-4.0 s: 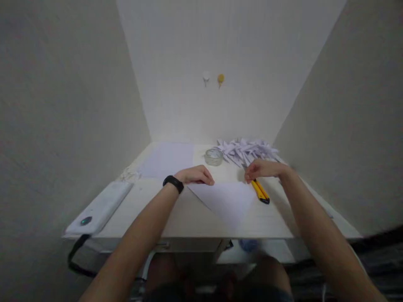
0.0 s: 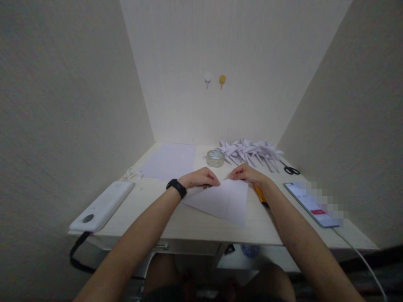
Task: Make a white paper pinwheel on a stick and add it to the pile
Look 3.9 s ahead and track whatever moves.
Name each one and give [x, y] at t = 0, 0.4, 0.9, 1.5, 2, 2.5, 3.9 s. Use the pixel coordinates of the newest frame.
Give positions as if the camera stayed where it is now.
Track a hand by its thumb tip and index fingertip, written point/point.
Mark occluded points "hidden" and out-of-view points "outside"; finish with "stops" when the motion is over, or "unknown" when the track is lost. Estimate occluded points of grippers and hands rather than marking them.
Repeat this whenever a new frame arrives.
right hand: [230, 179]/[231, 180] [231, 177]/[232, 178] [227, 178]/[228, 179] [227, 178]/[226, 177] [226, 175]/[227, 174] stops

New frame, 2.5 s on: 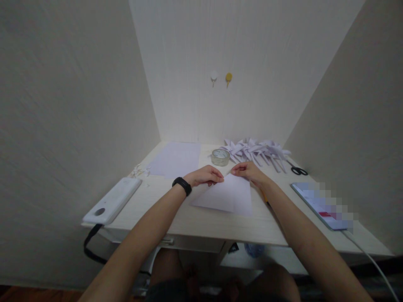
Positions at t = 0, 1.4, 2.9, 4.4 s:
folded white paper sheet: [228, 195] [226, 196] [223, 188] [232, 179]
left hand: [224, 182]/[222, 182] [225, 180]/[222, 182] [205, 170]/[202, 175] [217, 172]/[212, 175]

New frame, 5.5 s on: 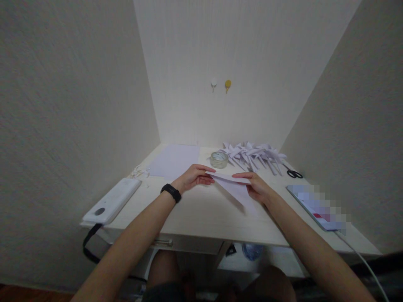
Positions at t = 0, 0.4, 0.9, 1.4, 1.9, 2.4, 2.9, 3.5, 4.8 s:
folded white paper sheet: [235, 187] [223, 176] [213, 171] [219, 171] [221, 175] [220, 176] [219, 182] [218, 181] [221, 175]
left hand: [211, 175]/[215, 172] [219, 166]/[220, 170] [219, 164]/[214, 165] [224, 170]/[221, 166] [225, 171]/[222, 171] [224, 169]/[221, 171] [228, 174]/[225, 174] [226, 173]/[222, 174] [225, 171]/[221, 171]
right hand: [236, 182]/[233, 176] [236, 180]/[229, 170] [229, 171]/[229, 160] [225, 164]/[226, 165] [228, 165]/[228, 164] [231, 161]/[230, 165] [233, 160]/[233, 167] [227, 164]/[228, 170] [232, 164]/[230, 164]

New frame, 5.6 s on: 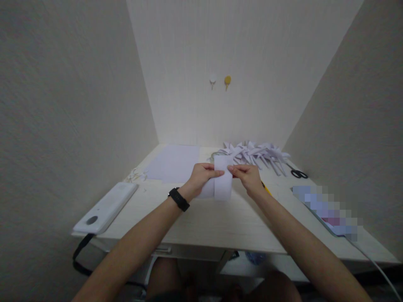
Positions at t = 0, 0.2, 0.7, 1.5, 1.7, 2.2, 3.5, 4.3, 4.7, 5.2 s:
folded white paper sheet: [220, 180] [220, 181] [219, 184] [218, 184] [217, 182] [215, 185] [212, 182] [211, 181] stops
left hand: [226, 173]/[222, 171] [227, 175]/[223, 172] [226, 174]/[220, 174] [223, 171]/[215, 173] [221, 170]/[214, 172] [219, 172]/[211, 173] [214, 170]/[210, 171] [213, 169]/[210, 170] [212, 168]/[208, 169] [211, 167]/[207, 168]
right hand: [228, 167]/[226, 170] [228, 167]/[227, 171] [226, 169]/[226, 174] [223, 173]/[225, 180] [222, 175]/[226, 182] [223, 179]/[225, 183] [222, 183]/[223, 186] [220, 184]/[222, 189] stops

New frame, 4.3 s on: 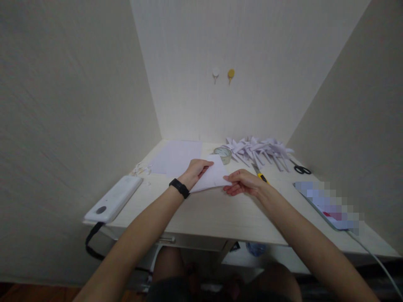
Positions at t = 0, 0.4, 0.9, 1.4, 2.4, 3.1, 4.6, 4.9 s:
folded white paper sheet: [213, 175] [213, 175] [213, 174] [217, 177] [231, 196] [227, 184] [230, 191] [231, 194]
left hand: [215, 164]/[212, 164] [214, 163]/[210, 164] [213, 162]/[209, 162] [220, 162]/[213, 165] [221, 181]/[220, 180] [216, 173]/[214, 174] [223, 181]/[223, 180] [223, 183]/[223, 182]
right hand: [222, 179]/[224, 184] [221, 178]/[226, 185] [222, 179]/[226, 184] [225, 168]/[226, 171] [228, 183]/[229, 182] [230, 170]/[230, 169] [227, 178]/[229, 178] [228, 180]/[229, 180]

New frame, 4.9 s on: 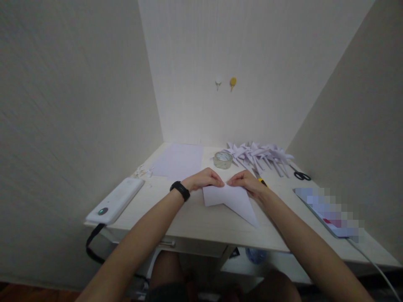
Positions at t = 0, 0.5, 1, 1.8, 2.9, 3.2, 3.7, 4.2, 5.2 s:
folded white paper sheet: [232, 198] [232, 196] [236, 204] [229, 192] [243, 189] [237, 187] [230, 198] [230, 202] [233, 196]
left hand: [224, 187]/[224, 186] [222, 186]/[222, 186] [223, 191]/[223, 190] [218, 183]/[216, 183] [216, 185]/[215, 187] [218, 176]/[215, 181] [220, 188]/[218, 189] [223, 189]/[219, 191] [220, 185]/[214, 188]
right hand: [229, 185]/[230, 185] [229, 184]/[230, 184] [229, 190]/[229, 191] [237, 176]/[235, 179] [237, 173]/[239, 175] [232, 175]/[236, 177] [226, 183]/[227, 184] [226, 188]/[225, 187] [233, 183]/[233, 184]

